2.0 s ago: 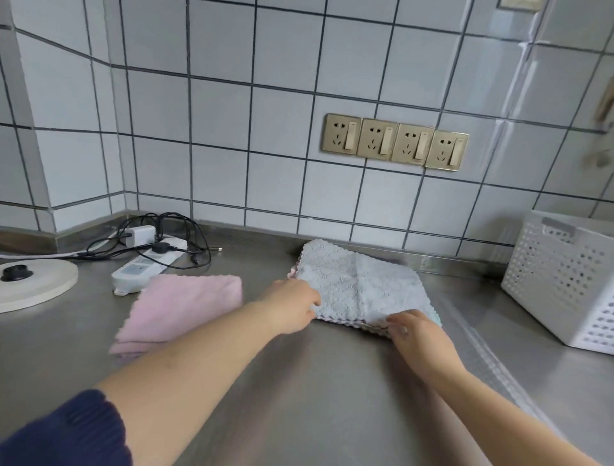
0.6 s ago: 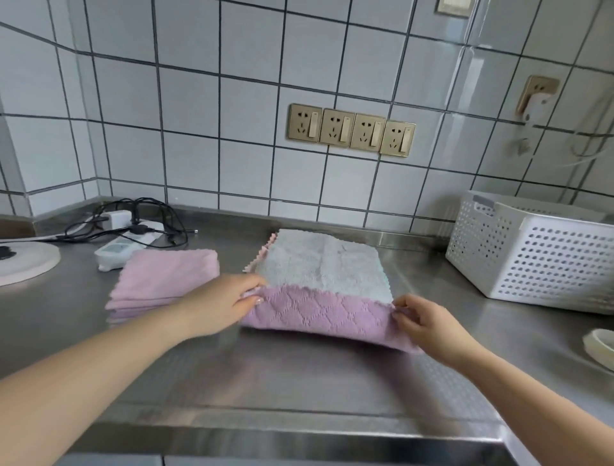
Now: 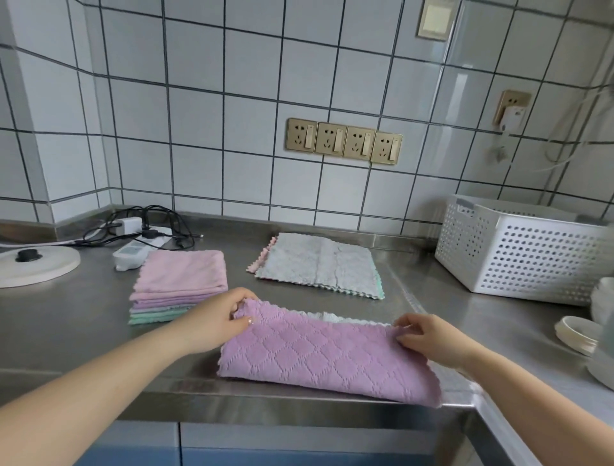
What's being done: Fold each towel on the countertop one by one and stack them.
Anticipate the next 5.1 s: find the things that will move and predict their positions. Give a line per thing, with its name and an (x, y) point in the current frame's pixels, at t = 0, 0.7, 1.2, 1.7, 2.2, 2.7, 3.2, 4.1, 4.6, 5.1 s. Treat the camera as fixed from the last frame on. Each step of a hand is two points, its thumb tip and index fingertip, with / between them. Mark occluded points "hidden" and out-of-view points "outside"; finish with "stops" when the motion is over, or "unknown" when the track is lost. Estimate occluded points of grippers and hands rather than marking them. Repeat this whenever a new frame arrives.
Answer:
purple and grey towel: (328, 354) (327, 347) (325, 342) (324, 343) (320, 345) (315, 344) (292, 345) (272, 347) (285, 347) (287, 330)
left hand: (254, 314)/(260, 300) (259, 310)/(260, 283) (312, 343)/(311, 316) (279, 343)/(270, 313) (421, 413)/(422, 376) (354, 340)/(380, 337) (247, 353)/(259, 325) (284, 365)/(277, 320) (267, 336)/(262, 310) (260, 329)/(263, 313)
right hand: (396, 335)/(390, 332) (391, 319)/(397, 318) (318, 338)/(320, 320) (368, 354)/(377, 328) (439, 362)/(426, 338) (397, 343)/(399, 301) (309, 307)/(310, 289) (276, 347)/(272, 320) (321, 343)/(327, 316) (306, 329)/(313, 294)

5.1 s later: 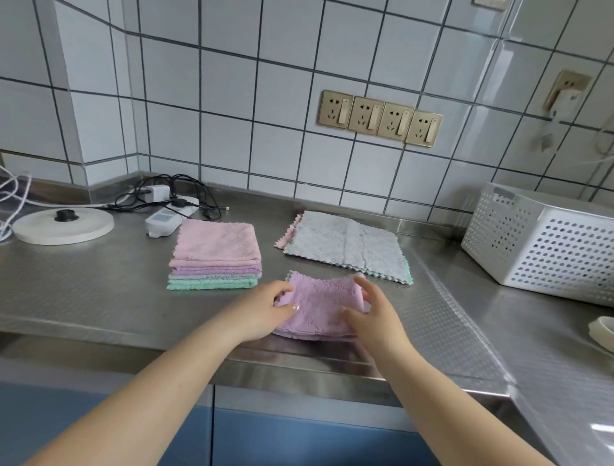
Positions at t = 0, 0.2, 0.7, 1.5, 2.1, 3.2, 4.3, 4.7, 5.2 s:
purple and grey towel: (321, 306) (315, 264) (229, 212) (218, 229) (219, 243) (217, 237) stops
purple and grey towel: (348, 245) (348, 245) (348, 245) (348, 245) (348, 245) (350, 238) (359, 307) (363, 327) (351, 313)
left hand: (297, 304)/(297, 289) (287, 277)/(288, 263) (204, 219)/(212, 204) (201, 218)/(198, 197) (215, 238)/(214, 223) (325, 252)/(327, 256) (322, 299)/(298, 295) (301, 294)/(301, 288) (289, 275)/(286, 259)
right hand: (342, 308)/(349, 274) (342, 264)/(345, 236) (265, 220)/(261, 203) (247, 215)/(247, 203) (219, 237)/(231, 226) (375, 262)/(371, 266) (410, 307)/(411, 314) (427, 313)/(427, 320) (409, 287)/(416, 296)

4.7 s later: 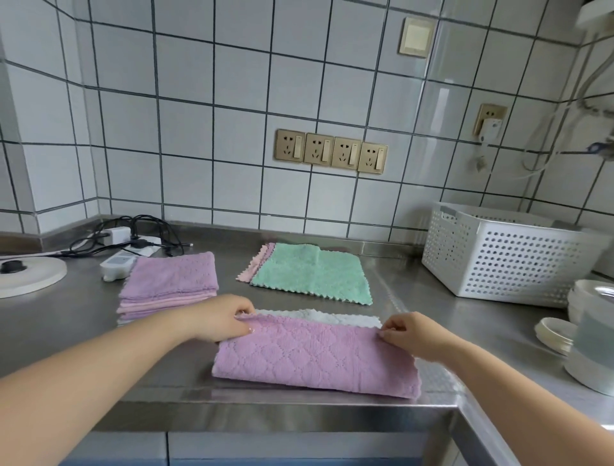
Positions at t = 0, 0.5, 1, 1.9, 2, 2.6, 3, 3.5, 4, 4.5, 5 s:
purple and grey towel: (317, 353) (309, 339) (309, 338) (309, 338) (311, 338) (305, 338) (301, 339) (306, 334) (276, 347) (272, 344) (269, 336)
left hand: (253, 325)/(256, 319) (245, 307)/(243, 291) (246, 310)/(242, 286) (292, 335)/(285, 309) (291, 335)/(284, 310) (394, 376)/(399, 367) (366, 336)/(375, 343) (292, 331)/(301, 317) (238, 355)/(247, 336) (229, 361)/(236, 347) (283, 373)/(296, 353)
right hand: (378, 332)/(379, 339) (365, 307)/(373, 316) (366, 306)/(373, 311) (324, 334)/(334, 313) (336, 333)/(345, 313) (408, 335)/(402, 315) (413, 337)/(402, 305) (338, 299)/(335, 295) (297, 314)/(293, 302) (292, 312)/(292, 299) (291, 351)/(281, 328)

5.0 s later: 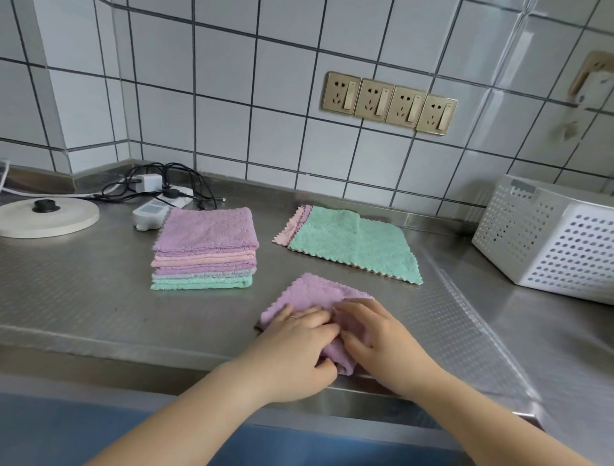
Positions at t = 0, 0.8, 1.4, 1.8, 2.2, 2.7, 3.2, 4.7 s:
purple and grey towel: (319, 312) (324, 321) (325, 314) (308, 246) (233, 192) (207, 221) (214, 221) (207, 227)
left hand: (334, 355)/(347, 333) (336, 366)/(326, 307) (299, 292)/(298, 276) (271, 250)/(275, 236) (197, 188)/(207, 167) (176, 218)/(183, 204) (197, 192)/(202, 179) (329, 259)/(331, 248)
right hand: (342, 331)/(330, 304) (339, 343)/(339, 299) (349, 316)/(365, 270) (340, 238)/(342, 205) (279, 195)/(265, 174) (244, 213)/(233, 204) (242, 199)/(235, 191) (380, 276)/(376, 263)

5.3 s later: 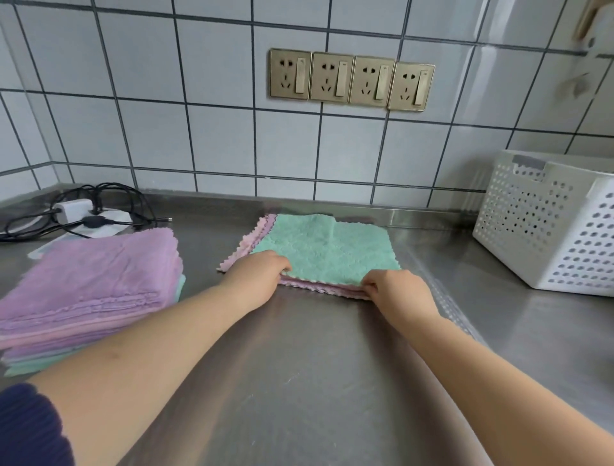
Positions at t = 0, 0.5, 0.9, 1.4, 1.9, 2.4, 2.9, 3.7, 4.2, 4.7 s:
pink and green towel: (328, 250) (328, 241) (335, 316) hidden outside (304, 405) (306, 397) (288, 422) (293, 465) outside
purple towel with scalloped edges: hidden (327, 282) (319, 327) (314, 284) (309, 326) (315, 339) stops
pale pink towel with scalloped edges: (241, 250) (230, 260) (218, 272) (191, 298) (185, 318) hidden hidden (175, 315) stops
left hand: (275, 269)/(289, 264) (260, 247)/(276, 243) (244, 269)/(268, 268) (209, 368)/(194, 377) (213, 377)/(229, 376) (240, 300)/(248, 276) (252, 296)/(261, 267) (274, 344)/(265, 302) (419, 440)/(430, 428) (402, 458)/(440, 442)
right hand: (370, 281)/(364, 284) (410, 262)/(394, 257) (443, 305)/(425, 299) (455, 401)/(456, 426) (439, 387)/(428, 395) (413, 319)/(406, 312) (407, 319)/(403, 303) (344, 362)/(361, 322) (471, 364)/(465, 335) (468, 379)/(452, 349)

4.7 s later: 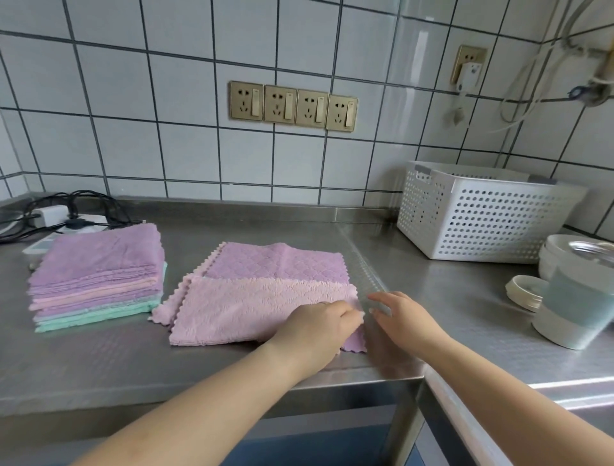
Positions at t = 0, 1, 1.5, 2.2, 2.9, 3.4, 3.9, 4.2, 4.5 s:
pink and green towel: (261, 309) (221, 308) (226, 313) (236, 308) (235, 308) (221, 294) (151, 218) (106, 226) (105, 245)
left hand: (328, 354)/(348, 337) (175, 349)/(187, 310) (192, 305)/(198, 280) (198, 307)/(203, 286) (220, 302)/(224, 276) (196, 284)/(201, 263) (103, 223)/(97, 188) (63, 223)/(74, 210) (63, 242)/(69, 229)
right hand: (371, 308)/(365, 294) (216, 267)/(216, 273) (216, 283)/(222, 279) (238, 275)/(240, 267) (232, 314)/(252, 283) (237, 283)/(231, 257) (176, 209)/(170, 189) (133, 215)/(129, 202) (129, 234)/(112, 231)

